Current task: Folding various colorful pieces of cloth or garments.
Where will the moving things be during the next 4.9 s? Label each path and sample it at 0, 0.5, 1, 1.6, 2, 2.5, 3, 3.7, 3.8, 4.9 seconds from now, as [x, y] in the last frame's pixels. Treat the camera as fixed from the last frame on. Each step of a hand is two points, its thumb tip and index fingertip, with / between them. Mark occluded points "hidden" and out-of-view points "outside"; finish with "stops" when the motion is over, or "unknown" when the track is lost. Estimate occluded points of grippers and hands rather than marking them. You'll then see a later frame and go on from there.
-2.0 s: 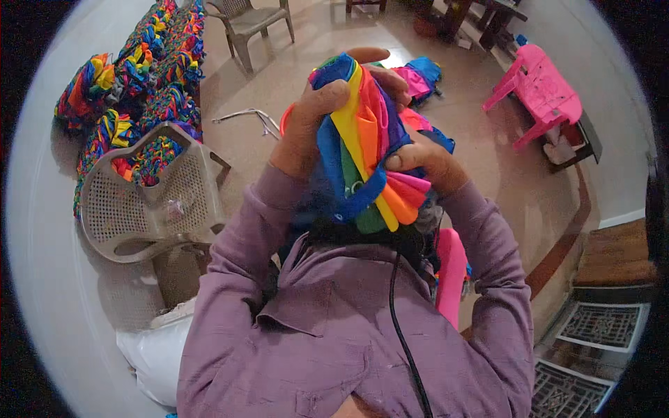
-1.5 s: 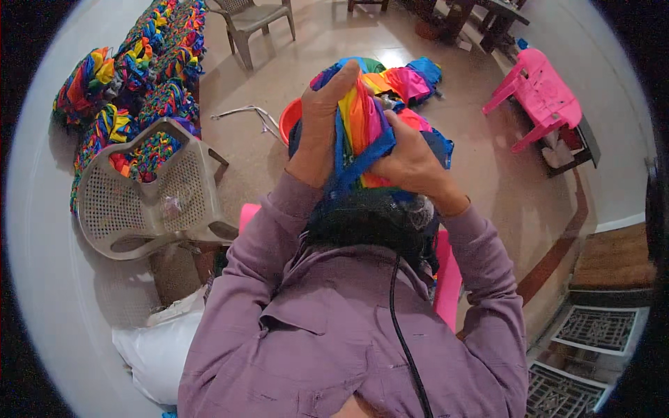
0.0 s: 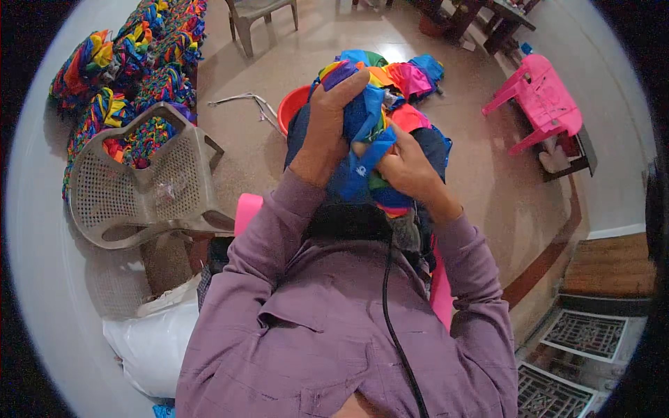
left hand: [364, 76]/[366, 77] [365, 76]/[361, 75] [361, 76]/[356, 76] [356, 77]/[367, 84] [363, 80]/[362, 80] [367, 82]/[366, 80] [367, 81]/[367, 84] [376, 91]/[377, 92] [377, 92]/[378, 91] [382, 99]/[369, 91]
right hand: [354, 150]/[354, 132] [387, 123]/[369, 124] [366, 148]/[371, 117] [372, 135]/[366, 134] [394, 125]/[394, 152] [398, 129]/[393, 123] [371, 161]/[378, 128] [400, 141]/[390, 138] [401, 140]/[392, 139] [371, 172]/[388, 140]

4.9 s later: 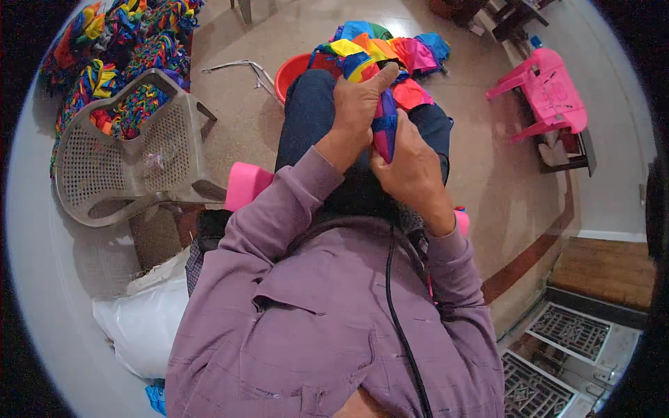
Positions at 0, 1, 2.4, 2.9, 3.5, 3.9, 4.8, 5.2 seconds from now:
rainbow folding umbrella with blue strap: [383, 120] [367, 105] [363, 86] [371, 86] [364, 89] [364, 99] [496, 206] [435, 244]
left hand: [395, 70]/[381, 60] [361, 54]/[360, 53] [352, 34]/[367, 40] [361, 41]/[382, 51] [366, 47]/[373, 58] [374, 66]/[376, 76] [411, 89]/[423, 99] [390, 104]/[400, 112]
right hand: [378, 145]/[398, 113] [387, 168]/[389, 146] [391, 169]/[393, 157] [406, 164]/[392, 162] [411, 148]/[411, 138] [383, 143]/[400, 110] [488, 238]/[504, 220] [424, 275]/[436, 267]

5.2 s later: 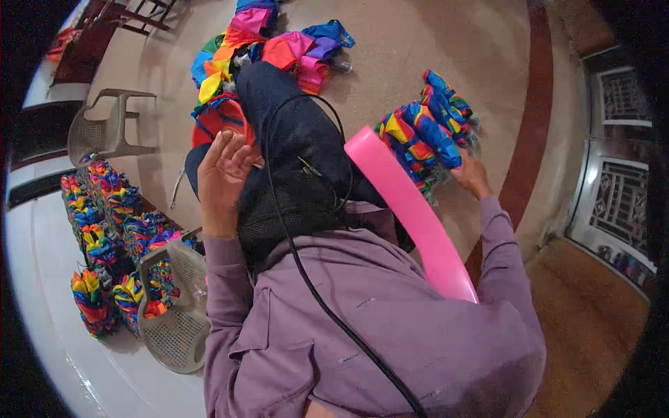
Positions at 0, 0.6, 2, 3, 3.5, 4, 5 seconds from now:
right hand: [452, 170]/[457, 152] [437, 168]/[444, 149] [311, 104]/[316, 90] [263, 109]/[263, 102] [262, 105]/[260, 100] [263, 103]/[265, 99] [275, 127]/[276, 123]

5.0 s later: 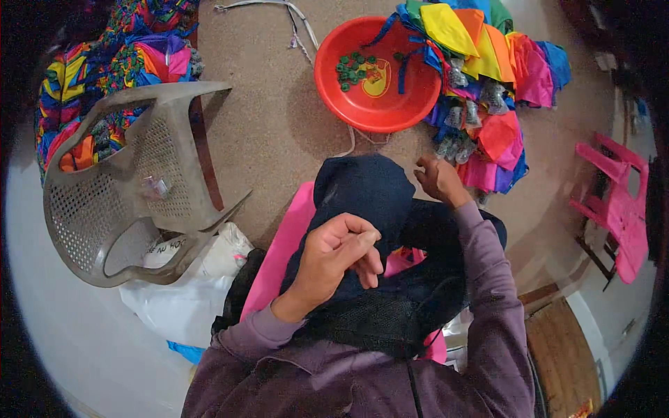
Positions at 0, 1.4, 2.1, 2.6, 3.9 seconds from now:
rainbow umbrella with Benetton lettering: [488, 50] [488, 50] [489, 50] [525, 32] [417, 319]
left hand: [368, 233]/[373, 234] [352, 225]/[361, 228] [317, 230]/[325, 235] [297, 238]/[307, 241] [426, 312]/[433, 285]
right hand: [419, 172]/[422, 164] [486, 149]/[490, 142] [477, 86]/[480, 92] [510, 71]/[510, 77] [419, 340]/[425, 323]

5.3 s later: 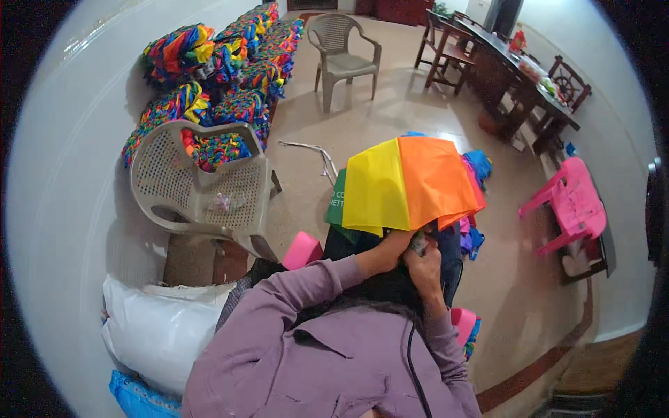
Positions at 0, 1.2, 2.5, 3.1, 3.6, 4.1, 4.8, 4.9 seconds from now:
rainbow umbrella with Benetton lettering: [406, 186] [409, 189] [389, 187] [393, 180] [381, 179] [391, 195] [392, 203] [390, 204]
left hand: [423, 231]/[428, 224] [416, 222]/[425, 226] [382, 211]/[400, 212] [388, 231]/[392, 210] [366, 213]/[375, 195] [365, 204]/[384, 199] unknown
right hand: [408, 247]/[412, 242] [408, 247]/[409, 243] [430, 250]/[415, 253] [395, 250]/[395, 250] [423, 253]/[424, 247] [468, 142]/[463, 128] [434, 153]/[435, 157] [428, 154]/[432, 161]

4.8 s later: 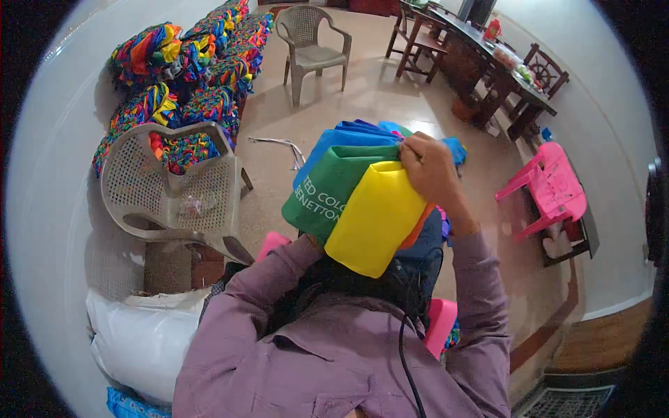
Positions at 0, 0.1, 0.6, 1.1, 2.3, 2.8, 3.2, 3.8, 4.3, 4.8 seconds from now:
rainbow umbrella with Benetton lettering: [363, 196] [362, 197] [346, 199] [338, 198] [335, 204] [332, 209] [335, 212] [320, 218] [332, 193] [345, 197]
right hand: [405, 143]/[406, 146] [398, 143]/[404, 151] [373, 140]/[378, 145] [361, 136]/[366, 125] [354, 150]/[367, 140] [353, 165]/[360, 149] [359, 187]/[360, 169] [353, 187]/[354, 174] [350, 186]/[352, 175] [349, 204]/[342, 191]

